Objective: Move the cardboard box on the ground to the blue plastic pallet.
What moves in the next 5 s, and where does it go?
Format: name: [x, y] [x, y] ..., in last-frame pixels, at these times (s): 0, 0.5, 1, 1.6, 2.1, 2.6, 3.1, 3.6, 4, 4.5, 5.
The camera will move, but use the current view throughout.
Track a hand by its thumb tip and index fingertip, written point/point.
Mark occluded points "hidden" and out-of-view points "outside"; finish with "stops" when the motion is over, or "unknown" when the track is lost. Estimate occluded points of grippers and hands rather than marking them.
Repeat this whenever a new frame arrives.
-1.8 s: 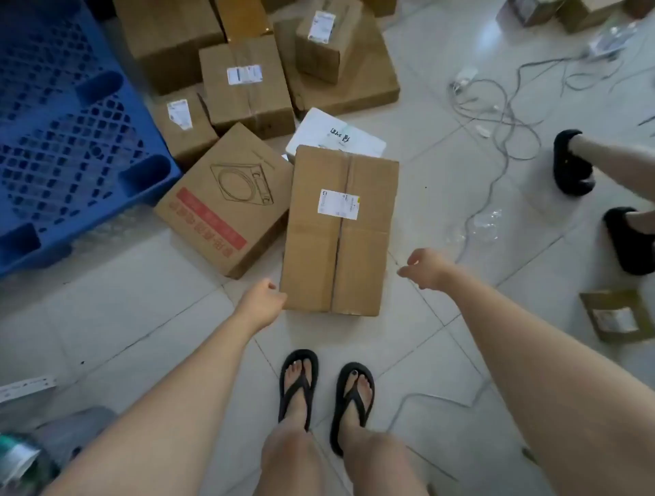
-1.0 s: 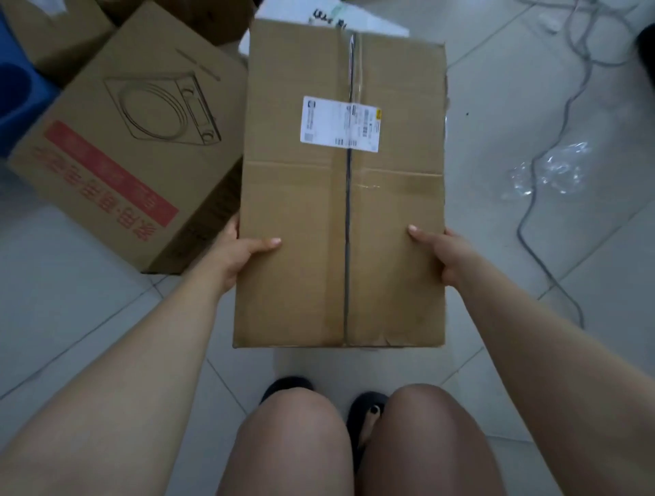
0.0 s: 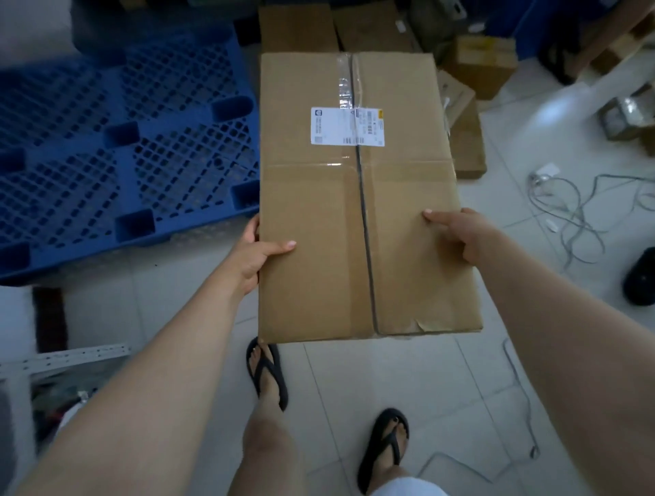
long taped cardboard box with white label: [360, 192] [186, 94] [133, 17] [177, 71] [177, 83] [166, 89] [170, 86] [168, 39] stops
left hand: [296, 243]/[271, 215] [109, 125]/[100, 116] [75, 47]/[60, 48] [148, 89]/[140, 86] [156, 109]/[152, 123] [201, 122]/[206, 132] [152, 115]/[155, 127] [153, 63]/[155, 77] [151, 76]/[149, 84] [150, 101]/[153, 109] [133, 85]/[131, 88]
right hand: [422, 208]/[437, 213] [236, 96]/[260, 107] [180, 13]/[198, 20] [211, 73]/[219, 68] [218, 107]/[227, 123] [219, 84]/[228, 87] [226, 99]/[231, 113] [221, 45]/[233, 58] [202, 75]/[204, 78] [197, 91]/[204, 95] [256, 101]/[265, 99]

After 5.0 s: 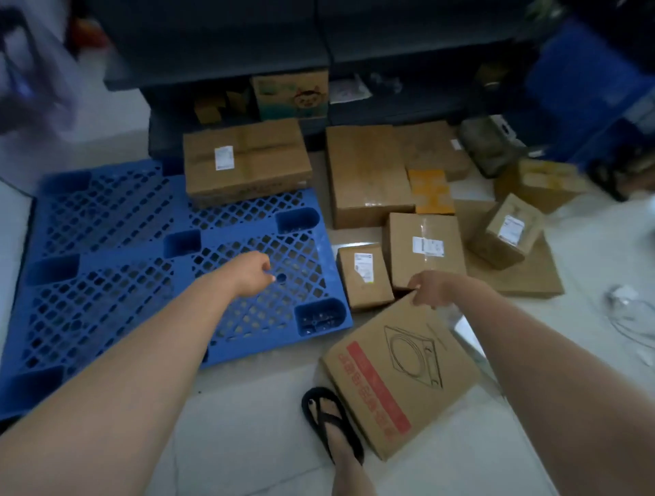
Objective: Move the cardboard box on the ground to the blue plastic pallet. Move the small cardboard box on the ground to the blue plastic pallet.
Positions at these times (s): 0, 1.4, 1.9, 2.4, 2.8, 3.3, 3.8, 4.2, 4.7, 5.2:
induction cooker box with red stripe: [401, 370] [385, 399] [405, 396] [288, 295] [252, 243] [252, 248] [243, 248] [234, 249] stops
left hand: [274, 273]/[269, 275] [348, 399]/[327, 386] [343, 433]/[314, 427] [220, 348]/[202, 354] [202, 294]/[179, 299] [212, 297]/[202, 300] [227, 286]/[217, 290] [273, 247]/[278, 250] [339, 252]/[339, 249] [353, 278]/[347, 272]
right hand: [413, 297]/[412, 283] [427, 427]/[429, 425] [491, 421]/[491, 417] [344, 294]/[355, 286] [285, 257]/[311, 257] [287, 270]/[299, 266] [291, 264]/[299, 263] [366, 239]/[370, 243] [411, 263]/[415, 264] [379, 276]/[386, 275]

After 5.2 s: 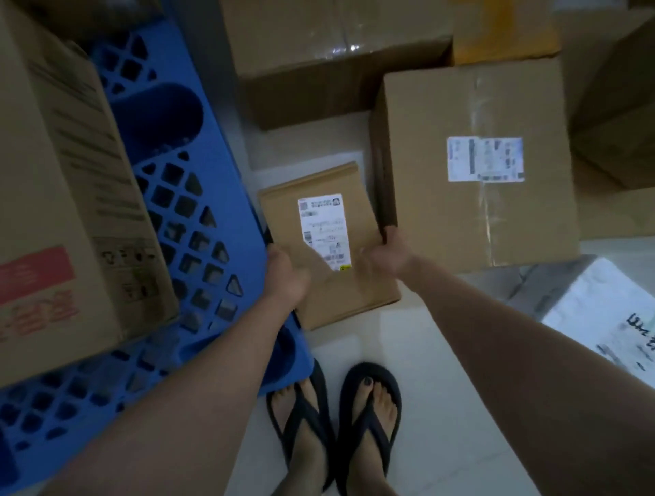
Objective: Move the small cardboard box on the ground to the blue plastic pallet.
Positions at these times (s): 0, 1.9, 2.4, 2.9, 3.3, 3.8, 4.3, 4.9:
induction cooker box with red stripe: [61, 205] [61, 205] [7, 260] [8, 244] stops
small cardboard box with torn label: [327, 245] [118, 65] [118, 63] [117, 62] [118, 74] stops
small cardboard box with printed characters and label: [619, 112] [619, 112] [619, 112] [619, 112] [619, 112] [619, 112] [619, 112] [629, 90]
left hand: [296, 271]/[285, 249] [98, 178]/[111, 180] [94, 315]/[99, 330] [105, 339]/[89, 353] outside unknown
right hand: [359, 254]/[376, 240] [177, 97]/[190, 86] [171, 74]/[180, 56] [164, 72]/[185, 56] outside outside outside outside

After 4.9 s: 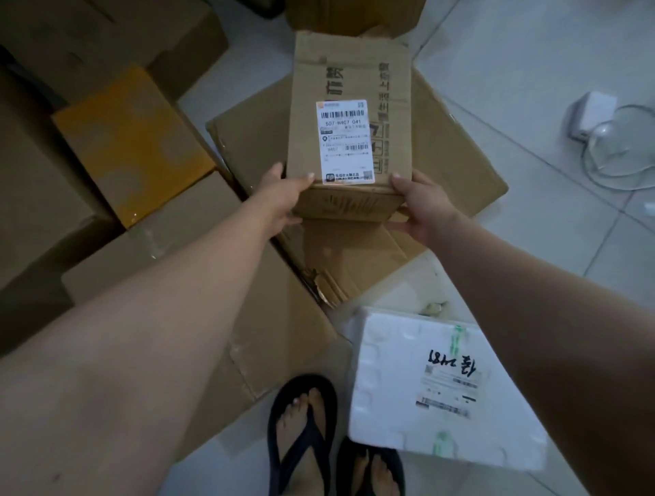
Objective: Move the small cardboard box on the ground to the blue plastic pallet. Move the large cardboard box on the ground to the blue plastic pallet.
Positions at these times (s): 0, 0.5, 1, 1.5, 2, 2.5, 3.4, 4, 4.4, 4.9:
small cardboard box with printed characters and label: [350, 123] [271, 82] [5, 362] [57, 477] [106, 440] [121, 487] stops
large plain taped cardboard box: [36, 205] [36, 205] [36, 205] [36, 205] [36, 205] [36, 205] [22, 188] outside outside outside
left hand: [314, 179]/[301, 172] [100, 211]/[91, 168] unknown
right hand: [389, 178]/[387, 171] [381, 169]/[396, 127] outside outside outside outside [43, 182]/[97, 190] outside unknown

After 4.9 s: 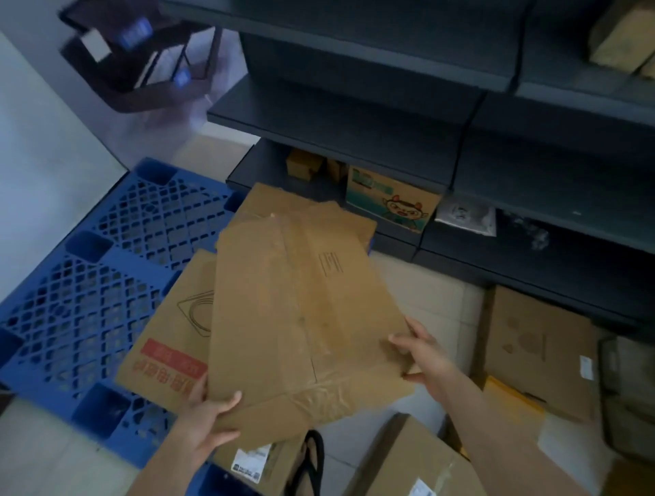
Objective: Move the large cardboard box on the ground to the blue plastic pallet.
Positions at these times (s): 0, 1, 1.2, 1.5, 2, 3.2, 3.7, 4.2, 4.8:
large plain taped cardboard box: [302, 312] [298, 215] [301, 211] [300, 205] [298, 198] [299, 216] [295, 219] [289, 220] [289, 220]
left hand: [244, 394]/[222, 369] [320, 279]/[291, 283] [327, 263]/[309, 271] [324, 255]/[308, 265] [328, 256]/[317, 260] [335, 279]/[323, 290] [308, 258]/[301, 262] [262, 199]/[263, 204] [535, 432]/[505, 415]
right hand: [389, 337]/[398, 315] [369, 200]/[376, 193] [367, 196]/[375, 185] [362, 193]/[377, 187] [362, 190]/[372, 184] [367, 204]/[379, 196] [345, 224]/[346, 216] [362, 204]/[367, 196] outside/[628, 486]

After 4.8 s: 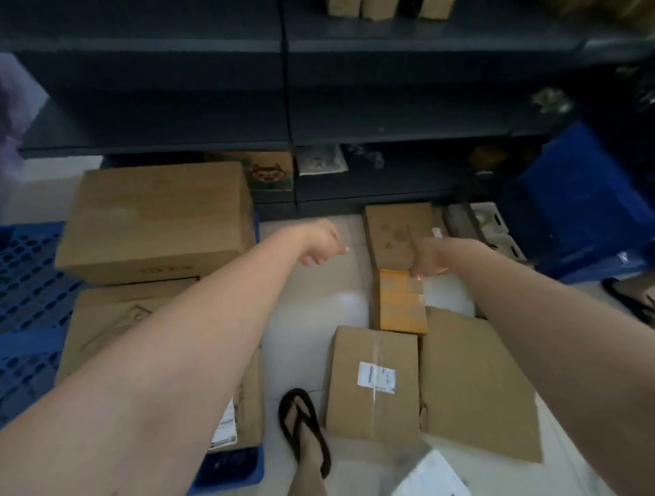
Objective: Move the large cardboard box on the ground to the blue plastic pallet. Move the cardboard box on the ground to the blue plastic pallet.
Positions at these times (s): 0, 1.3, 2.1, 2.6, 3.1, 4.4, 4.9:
square cardboard box with white label: [375, 381] [376, 389] [358, 373] [117, 354] [83, 336] [95, 320] [95, 323]
left hand: [348, 247]/[339, 252] [341, 420]/[332, 409] [307, 448]/[287, 425] [112, 441]/[100, 434] [92, 398]/[91, 413] [118, 371]/[104, 379] [121, 369]/[124, 375]
right hand: [412, 274]/[417, 259] [404, 431]/[410, 430] [425, 431]/[426, 416] [204, 333]/[208, 313] [158, 338]/[185, 316] [159, 360]/[163, 367] [154, 364]/[163, 370]

